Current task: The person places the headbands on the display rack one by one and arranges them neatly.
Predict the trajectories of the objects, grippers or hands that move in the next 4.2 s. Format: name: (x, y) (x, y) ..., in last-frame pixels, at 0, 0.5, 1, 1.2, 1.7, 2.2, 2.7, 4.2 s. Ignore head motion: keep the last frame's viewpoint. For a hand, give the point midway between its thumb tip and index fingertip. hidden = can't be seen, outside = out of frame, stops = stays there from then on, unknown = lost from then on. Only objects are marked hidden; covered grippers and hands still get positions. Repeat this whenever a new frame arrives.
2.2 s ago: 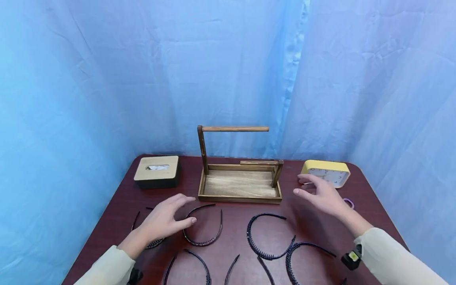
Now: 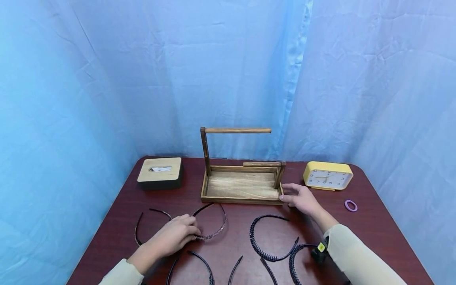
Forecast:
pink rhinestone headband: (211, 237) (213, 217) (211, 187) (212, 177) (227, 163) (249, 160) (269, 164) (276, 168)
left hand: (203, 235) (204, 224) (208, 208) (211, 196) (232, 174) (255, 170) (274, 172) (251, 188)

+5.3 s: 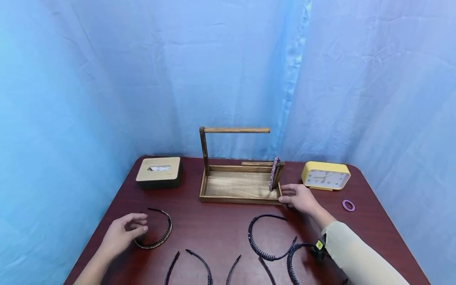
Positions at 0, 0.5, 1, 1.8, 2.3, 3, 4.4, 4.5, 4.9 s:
gold rhinestone headband: (152, 246) (152, 246) (155, 242) (167, 227) (181, 213) (206, 181) (265, 163) (268, 163) (273, 164)
left hand: (153, 219) (152, 236) (154, 243) (153, 235) (161, 224) (189, 200) (263, 176) (266, 177) (271, 178)

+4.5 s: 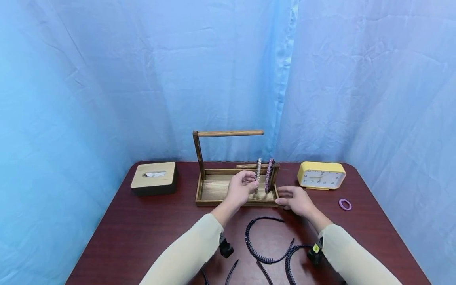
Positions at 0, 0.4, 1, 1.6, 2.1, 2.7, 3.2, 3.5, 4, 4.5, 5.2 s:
gold rhinestone headband: (259, 165) (264, 166) stops
left hand: (261, 179) (266, 179) (268, 179) (268, 179) (260, 181) (269, 181) (274, 187) (274, 188) (272, 184) (261, 182) (213, 222)

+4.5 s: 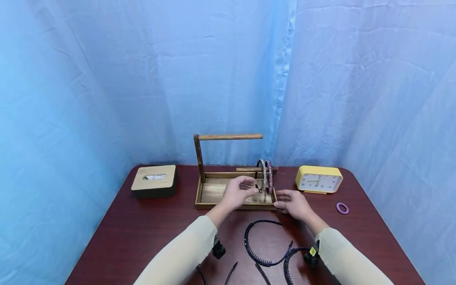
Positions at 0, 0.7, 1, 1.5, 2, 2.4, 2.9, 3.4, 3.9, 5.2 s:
black toothed headband with blue stones: (204, 280) (204, 280) (204, 280) (204, 280) outside outside (198, 284) (199, 280) (199, 264) (209, 203)
left hand: (260, 184) (213, 223) (201, 249) (189, 284) outside outside outside outside (191, 276) (206, 215)

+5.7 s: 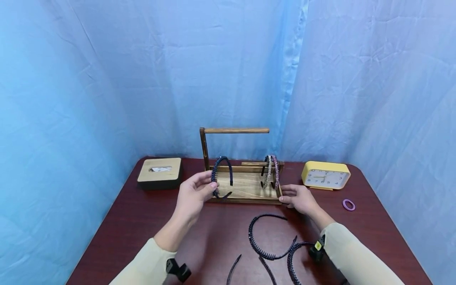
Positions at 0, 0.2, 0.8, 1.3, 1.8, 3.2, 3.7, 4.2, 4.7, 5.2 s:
black toothed headband with blue stones: (217, 163) (223, 155) (250, 159) (262, 162) stops
left hand: (220, 178) (227, 170) (255, 172) (268, 174) (268, 175) (203, 184) (206, 186) stops
right hand: (282, 192) (283, 192) (283, 192) (282, 192) (282, 192) (283, 192) (282, 192) (282, 191) (297, 193) (320, 235)

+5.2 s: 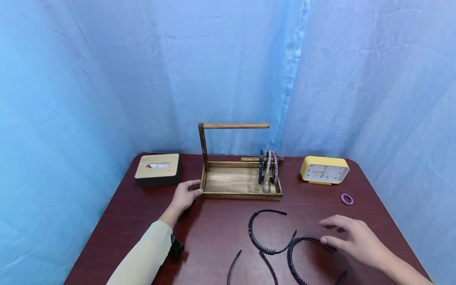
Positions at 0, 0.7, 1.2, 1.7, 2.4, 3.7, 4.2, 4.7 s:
black toothed headband with small stones: (290, 258) (290, 258) (290, 258) (290, 258) (295, 253) (305, 243) (326, 220) (333, 179)
right hand: (321, 230) (318, 267) (314, 275) (309, 278) (313, 278) (318, 270) (336, 235) (335, 198)

